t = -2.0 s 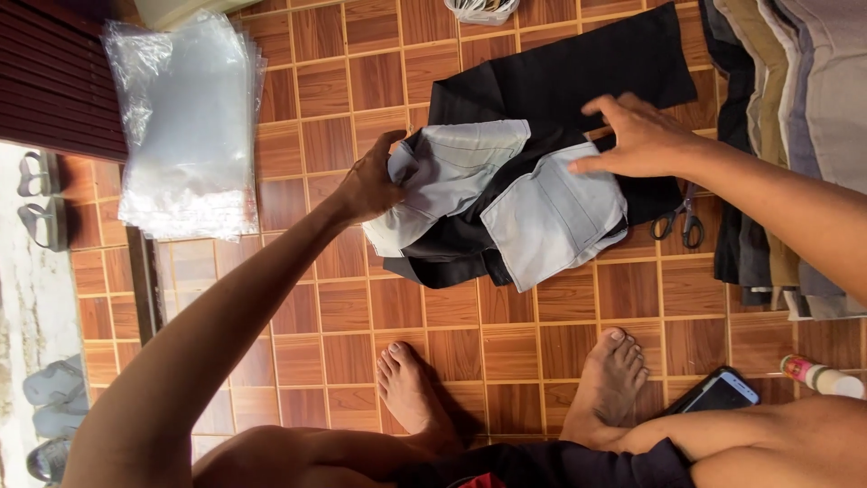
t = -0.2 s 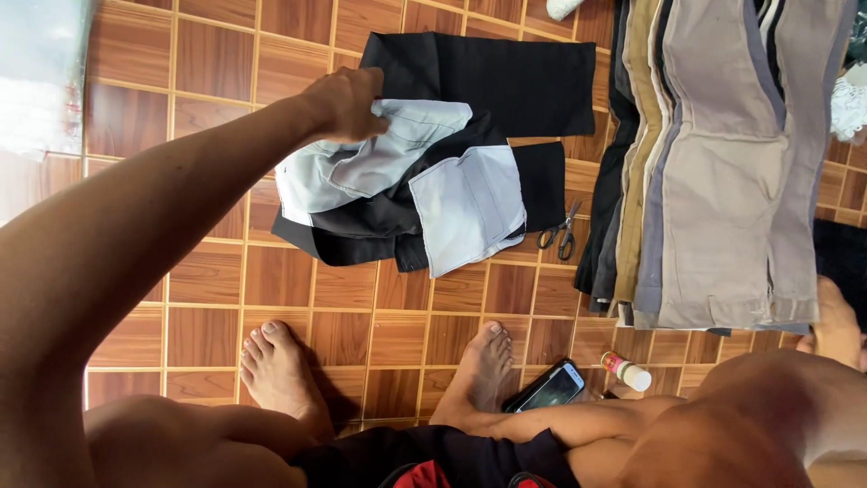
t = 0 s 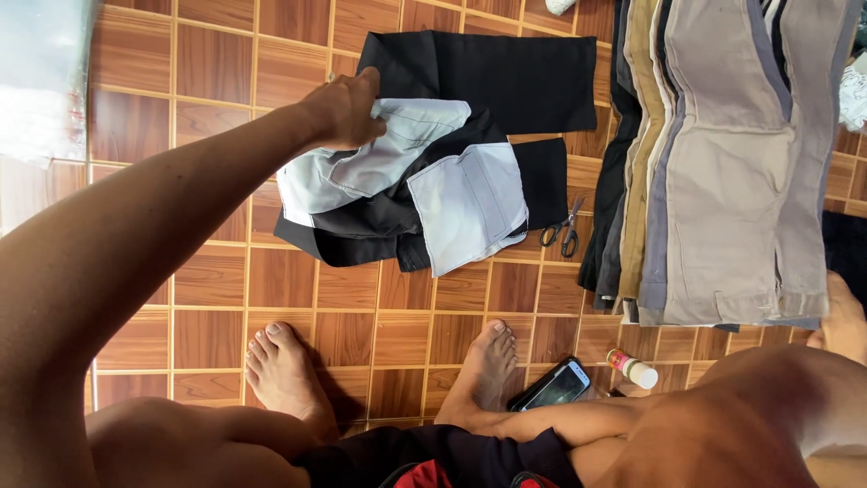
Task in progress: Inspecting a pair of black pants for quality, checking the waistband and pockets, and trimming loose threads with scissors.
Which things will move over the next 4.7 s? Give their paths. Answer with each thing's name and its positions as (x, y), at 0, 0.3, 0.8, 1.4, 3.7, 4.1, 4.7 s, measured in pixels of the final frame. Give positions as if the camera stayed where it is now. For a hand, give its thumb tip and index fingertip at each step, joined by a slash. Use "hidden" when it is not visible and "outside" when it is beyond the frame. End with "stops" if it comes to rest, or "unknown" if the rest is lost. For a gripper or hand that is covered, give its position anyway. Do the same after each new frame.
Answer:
black pants with white lining: (436, 157) (437, 157) (448, 148) (440, 148) (437, 145) (443, 143) (438, 137)
left hand: (375, 126)/(366, 103) (366, 130)/(375, 115) (381, 122)/(358, 95) (334, 135)/(360, 101) (349, 129)/(376, 105) (396, 150)/(391, 108) (357, 86)/(331, 69)
right hand: (813, 292)/(802, 281) (519, 204)/(464, 169) (492, 195)/(486, 168) (561, 127)/(543, 130) unknown

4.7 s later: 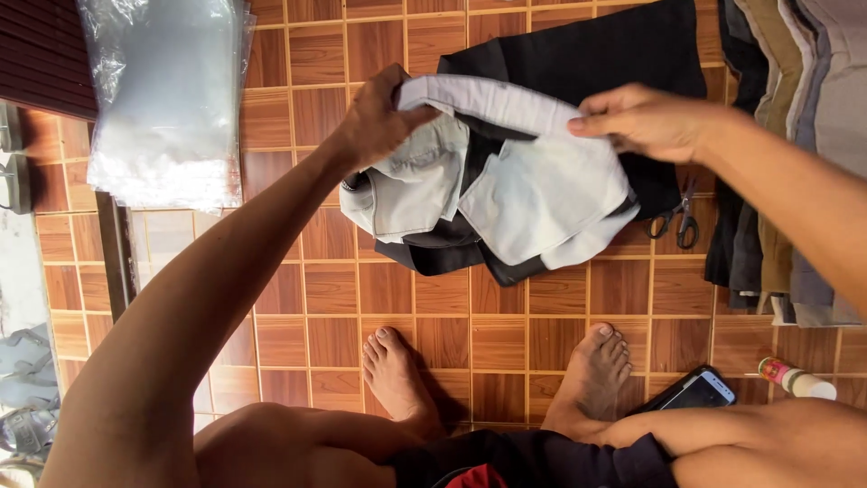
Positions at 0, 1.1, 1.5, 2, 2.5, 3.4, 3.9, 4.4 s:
left hand: (435, 116)/(410, 106) (478, 132)/(475, 131) (481, 117)/(488, 113) (454, 135)/(461, 105) (469, 114)/(466, 107) (501, 130)/(488, 91) (490, 136)/(496, 125) (509, 146)/(502, 138)
right hand: (578, 140)/(568, 137) (551, 104)/(558, 113) (551, 109)/(559, 115) (552, 115)/(561, 114) (553, 120)/(559, 117) (548, 124)/(546, 110) (554, 121)/(549, 144) (548, 125)/(561, 154)

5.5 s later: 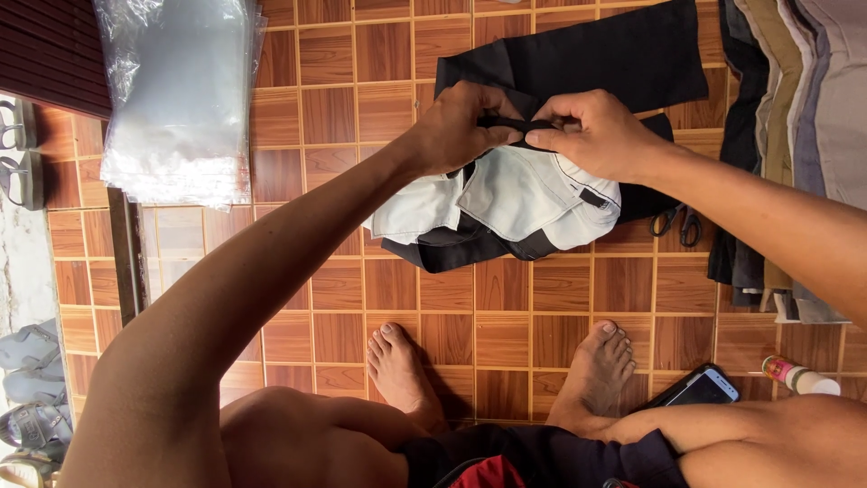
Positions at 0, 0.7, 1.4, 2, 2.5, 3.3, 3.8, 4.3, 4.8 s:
black pants with white lining: (522, 156) (511, 151) (509, 137) (521, 153) (516, 146) (522, 165) (446, 142) (453, 145) (467, 145)
left hand: (511, 138)/(512, 134) (409, 166)/(388, 129) (335, 110)/(340, 120) (407, 181)/(405, 155) (314, 134)/(320, 127) (523, 150)/(503, 99) (254, 86)/(267, 78) (279, 100)/(286, 99) (324, 85)/(330, 75)
right hand: (534, 138)/(532, 138) (581, 192)/(587, 172) (640, 35)/(623, 45) (585, 115)/(604, 86) (682, 114)/(683, 100) (517, 75)/(518, 82) (624, 162)/(616, 130) (615, 152)/(607, 103) (606, 134)/(614, 123)

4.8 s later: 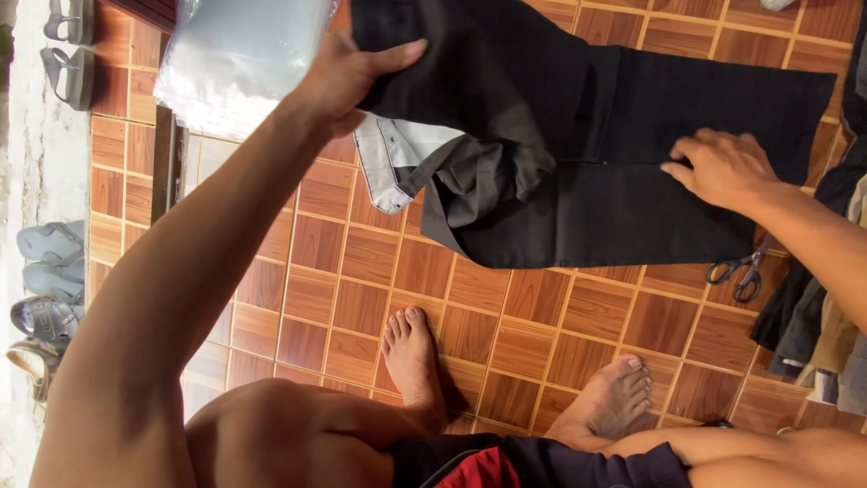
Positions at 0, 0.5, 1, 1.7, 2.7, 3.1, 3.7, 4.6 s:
black pants with white lining: (542, 142) (562, 171) (563, 164) (565, 171) stops
left hand: (418, 53)/(421, 46) (584, 58)/(604, 65) (509, 159)/(509, 143) (561, 155)/(540, 150) (570, 161)/(539, 155) (571, 162)/(546, 158) (567, 170)/(549, 160) (564, 163)/(548, 174)
right hand: (670, 162)/(681, 153) (601, 115)/(621, 72) (633, 98)/(639, 79) (583, 147)/(597, 110) (579, 145)/(575, 147) (578, 144)/(575, 148) (602, 121)/(587, 139) (588, 148)/(590, 144)

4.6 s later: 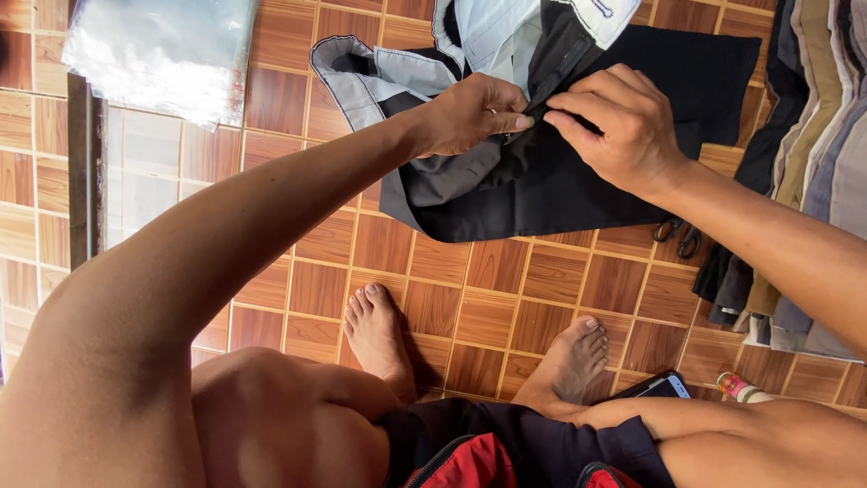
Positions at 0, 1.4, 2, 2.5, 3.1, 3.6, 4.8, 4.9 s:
left hand: (529, 125)/(512, 137) (530, 125)/(510, 125) (529, 131)/(516, 132) (529, 129)/(512, 128) (530, 131)/(515, 130) (532, 127)/(509, 129) (492, 190)/(516, 160) (491, 206)/(506, 156)
right hand: (553, 108)/(556, 103) (551, 124)/(552, 105) (547, 123)/(550, 112) (546, 122)/(549, 115) (550, 119)/(554, 117) (559, 130)/(565, 133) (544, 130)/(532, 118) (568, 138)/(545, 121)

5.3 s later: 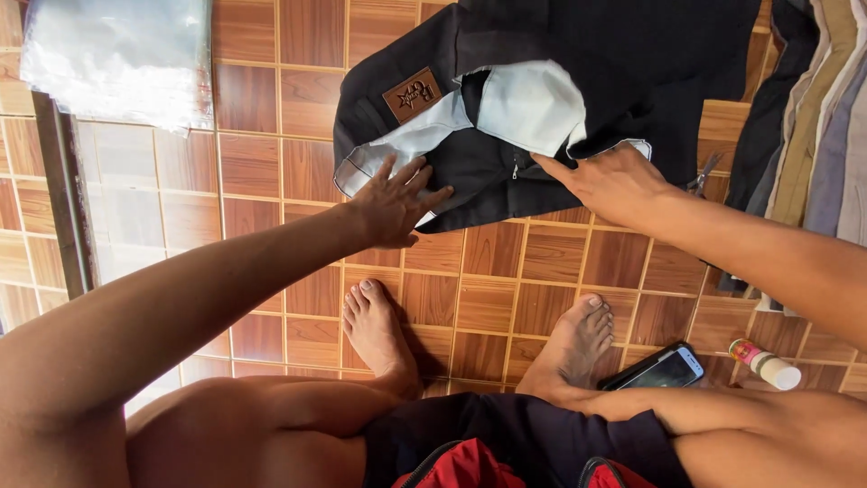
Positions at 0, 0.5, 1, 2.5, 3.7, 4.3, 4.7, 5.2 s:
left hand: (412, 240)/(446, 185) (456, 195)/(437, 163) (477, 130)/(467, 109) unknown
right hand: (590, 166)/(539, 146) (582, 161)/(543, 127) (558, 115)/(532, 48) (640, 27)/outside (631, 73)/(610, 51) (648, 117)/(607, 64) (640, 106)/(607, 67) (615, 139)/(593, 90)

